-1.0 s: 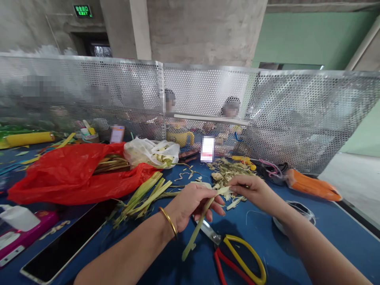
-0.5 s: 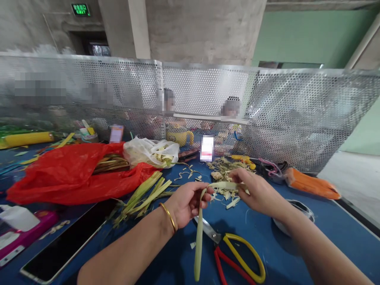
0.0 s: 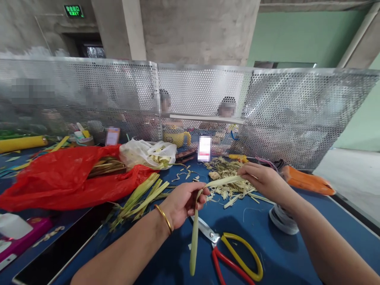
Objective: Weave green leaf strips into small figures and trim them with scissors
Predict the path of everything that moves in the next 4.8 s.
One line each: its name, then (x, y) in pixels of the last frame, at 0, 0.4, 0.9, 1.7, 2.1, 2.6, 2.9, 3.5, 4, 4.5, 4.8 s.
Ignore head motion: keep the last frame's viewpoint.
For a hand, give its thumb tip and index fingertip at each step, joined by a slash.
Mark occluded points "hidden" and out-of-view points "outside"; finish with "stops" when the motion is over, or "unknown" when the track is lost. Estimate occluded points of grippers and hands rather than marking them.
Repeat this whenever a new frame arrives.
green leaf strip weaving: (205, 187) (202, 182) (206, 184) (207, 184) (209, 189) (209, 198) (209, 198) (204, 195) (201, 183) (199, 177) (204, 181)
left hand: (205, 186)/(207, 193) (202, 182)/(203, 188) (207, 183)/(207, 194) (208, 182)/(209, 194) (211, 187)/(212, 201) (209, 197)/(206, 211) (207, 197)/(204, 209) (204, 191)/(200, 205) (205, 179)/(210, 187) (200, 174)/(208, 179) (205, 177)/(210, 186)
right hand: (243, 175)/(237, 177) (240, 170)/(241, 173) (245, 165)/(245, 164) (241, 169)/(236, 164) (236, 180)/(229, 177) (234, 195)/(231, 198) (235, 198)/(224, 195) (222, 200)/(227, 199) (234, 189)/(238, 194) (230, 189)/(230, 197) (232, 191)/(229, 197)

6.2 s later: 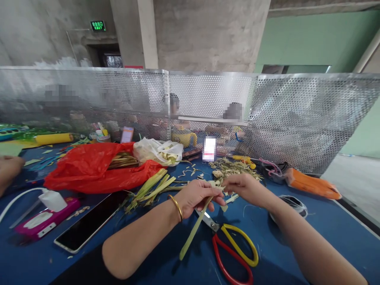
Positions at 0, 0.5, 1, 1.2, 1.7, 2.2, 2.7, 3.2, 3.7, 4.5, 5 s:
green leaf strip weaving: (215, 191) (220, 199) (208, 187) (204, 192) (202, 202) (210, 211) (218, 213) (222, 214) (209, 205) (226, 231) (227, 220)
left hand: (224, 190)/(223, 198) (232, 202)/(229, 213) (213, 184)/(219, 190) (209, 190)/(214, 192) (208, 197)/(213, 199) (213, 196)/(223, 211) (218, 206)/(218, 216) (224, 221)/(227, 216) (212, 201)/(212, 210) (233, 242)/(225, 252) (236, 236)/(230, 236)
right hand: (226, 187)/(223, 192) (211, 186)/(215, 192) (223, 205)/(218, 204) (219, 220)/(210, 214) (203, 236)/(193, 228) (226, 213)/(224, 217) (224, 208)/(225, 218) (226, 207)/(228, 217) (216, 228)/(211, 220) (222, 216)/(225, 229) (230, 213)/(237, 228)

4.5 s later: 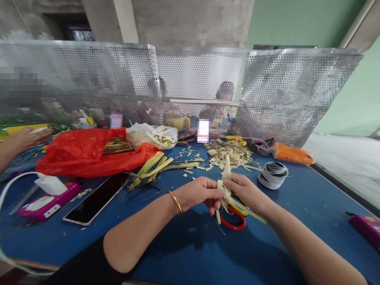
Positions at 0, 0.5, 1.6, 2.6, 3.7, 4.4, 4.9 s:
green leaf strip weaving: (224, 189) (224, 182) (216, 181) (218, 183) (230, 199) (222, 187) (216, 182)
left hand: (231, 193)/(225, 203) (234, 190)/(228, 193) (224, 180)/(220, 188) (227, 187)/(219, 193) (237, 208)/(227, 215) (229, 191)/(228, 202) (223, 177)/(223, 187)
right hand: (221, 179)/(224, 190) (227, 178)/(233, 188) (235, 171)/(230, 174) (224, 180)/(225, 186) (237, 163)/(238, 170) (227, 171)/(226, 180) (240, 166)/(238, 165)

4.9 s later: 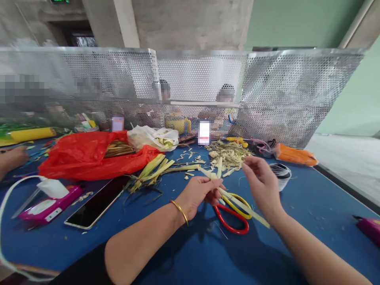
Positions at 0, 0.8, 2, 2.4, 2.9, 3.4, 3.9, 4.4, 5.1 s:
green leaf strip weaving: (218, 184) (211, 172) (214, 182) (219, 188) (220, 193) (229, 214) (229, 211) (219, 191) (209, 177)
left hand: (224, 180)/(224, 189) (218, 173)/(221, 177) (222, 178)/(220, 184) (224, 178)/(225, 193) (230, 192)/(223, 200) (241, 208)/(238, 228) (241, 214)/(237, 227) (227, 181)/(227, 199) (213, 175)/(218, 175)
right hand: (241, 168)/(240, 167) (215, 193)/(223, 208) (220, 192)/(227, 205) (226, 175)/(227, 186) (224, 177)/(229, 191) (220, 191)/(220, 195) (223, 181)/(229, 190) (225, 180)/(221, 183) (208, 199)/(213, 209)

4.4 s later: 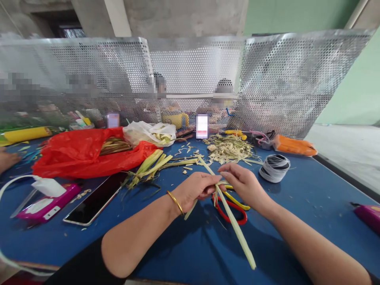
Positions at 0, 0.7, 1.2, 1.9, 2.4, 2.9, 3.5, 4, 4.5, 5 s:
green leaf strip weaving: (217, 184) (206, 171) (205, 173) (207, 169) (211, 179) (219, 188) (211, 180) (210, 178) (220, 196) (213, 177)
left hand: (224, 174)/(225, 192) (210, 169)/(215, 168) (206, 169)/(210, 170) (207, 164)/(212, 170) (216, 173)/(216, 183) (226, 188)/(221, 197) (217, 179)/(215, 184) (213, 174)/(214, 183) (231, 200)/(226, 211) (216, 174)/(221, 180)
right hand: (222, 173)/(219, 175) (206, 193)/(211, 202) (206, 193)/(216, 206) (221, 175)/(220, 172) (219, 171)/(220, 184) (220, 173)/(221, 180) (216, 181)/(224, 191) (219, 179)/(225, 190) (214, 185)/(218, 191) (224, 174)/(224, 181)

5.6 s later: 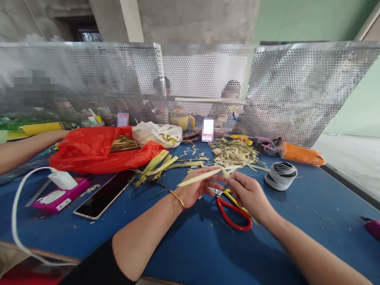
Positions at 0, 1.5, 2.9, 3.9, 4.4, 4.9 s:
green leaf strip weaving: (221, 170) (219, 180) (215, 182) (228, 213) (217, 184) (216, 181)
left hand: (217, 173)/(221, 169) (219, 179)/(221, 179) (218, 178)/(220, 184) (235, 214)/(234, 225) (219, 186)/(221, 187) (221, 181)/(225, 179)
right hand: (226, 178)/(231, 190) (223, 182)/(221, 189) (221, 184)/(224, 194) (223, 182)/(228, 188) (226, 189)/(226, 193) (225, 190)/(224, 196)

